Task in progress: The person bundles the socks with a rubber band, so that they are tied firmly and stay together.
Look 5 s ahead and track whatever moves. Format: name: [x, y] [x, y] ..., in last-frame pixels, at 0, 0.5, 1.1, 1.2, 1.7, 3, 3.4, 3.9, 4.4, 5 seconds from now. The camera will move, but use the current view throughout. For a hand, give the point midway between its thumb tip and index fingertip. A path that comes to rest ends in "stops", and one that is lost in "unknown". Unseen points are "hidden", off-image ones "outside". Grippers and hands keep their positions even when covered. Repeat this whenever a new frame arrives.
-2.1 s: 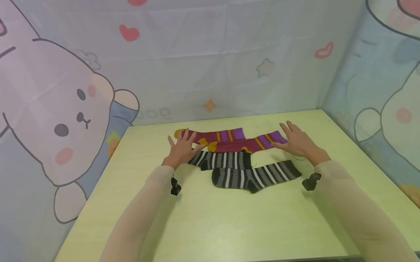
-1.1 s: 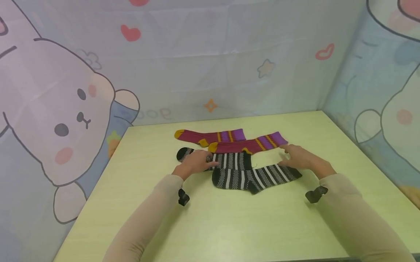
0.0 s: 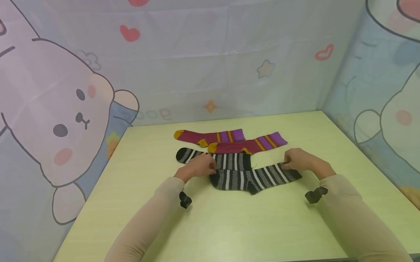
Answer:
black and white striped sock: [253, 180] [250, 178] [247, 180] [246, 180] [239, 182] [234, 183] stops
left hand: [214, 169] [213, 164] [211, 168] [210, 170] [202, 173] [195, 177] [193, 177] [191, 167] [179, 152] [181, 149]
right hand: [278, 164] [276, 162] [273, 169] [273, 170] [269, 173] [264, 174] [262, 173] [255, 164] [249, 158] [247, 156]

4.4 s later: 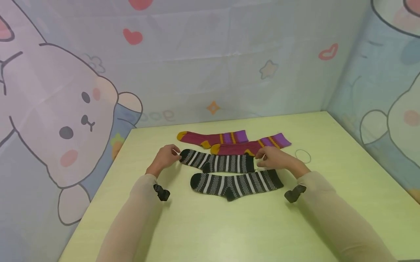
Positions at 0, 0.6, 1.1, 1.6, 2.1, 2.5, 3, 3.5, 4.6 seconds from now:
black and white striped sock: [217, 163] [217, 163] [217, 163] [215, 165] [216, 165] [221, 162] [231, 167] [236, 180] [235, 186]
left hand: [182, 153] [184, 151] [187, 152] [186, 153] [187, 152] [190, 149] [197, 153] [200, 165] [198, 175]
right hand: [252, 160] [250, 158] [246, 159] [244, 158] [245, 156] [252, 151] [264, 153] [270, 165] [269, 174]

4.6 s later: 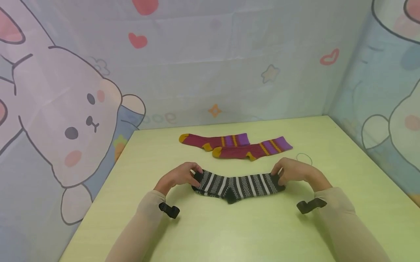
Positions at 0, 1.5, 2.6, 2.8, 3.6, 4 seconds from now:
left hand: [200, 176] [205, 172] [204, 173] [205, 172] [211, 154] [214, 145]
right hand: [270, 177] [271, 172] [271, 172] [270, 171] [272, 153] [274, 146]

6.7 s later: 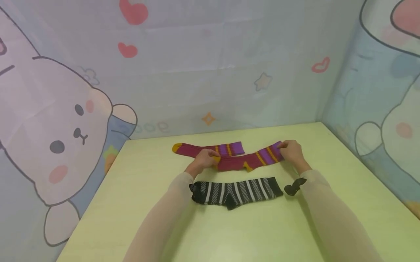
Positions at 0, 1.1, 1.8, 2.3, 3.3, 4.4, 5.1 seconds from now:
maroon sock with purple cuff and yellow toe: [249, 161] [243, 164] [236, 172] [235, 179] [234, 190] stops
left hand: [217, 158] [205, 155] [197, 164] [193, 171] [190, 180] [191, 177] [191, 181]
right hand: [275, 148] [276, 152] [272, 163] [273, 168] [270, 179] [268, 183] [267, 182]

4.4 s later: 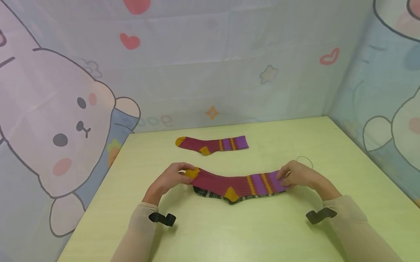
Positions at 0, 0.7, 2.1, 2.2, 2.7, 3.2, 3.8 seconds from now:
left hand: [194, 172] [194, 176] [195, 181] [195, 181] [195, 181] [188, 165] [187, 142]
right hand: [273, 179] [271, 178] [271, 178] [271, 177] [269, 176] [263, 158] [245, 143]

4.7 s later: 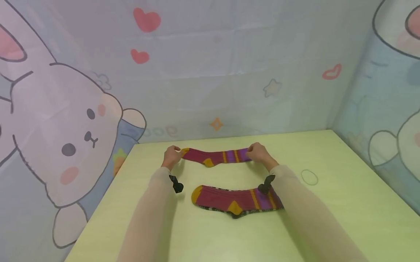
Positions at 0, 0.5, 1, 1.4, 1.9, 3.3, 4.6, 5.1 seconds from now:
maroon sock with purple cuff and yellow toe: [215, 157] [214, 157] [215, 158] [215, 157] [215, 158] [223, 163] [233, 176] [241, 189]
left hand: [182, 149] [185, 149] [184, 149] [185, 149] [187, 151] [193, 151] [197, 159] [203, 169]
right hand: [243, 151] [245, 156] [246, 155] [244, 154] [243, 153] [249, 153] [268, 163] [275, 172]

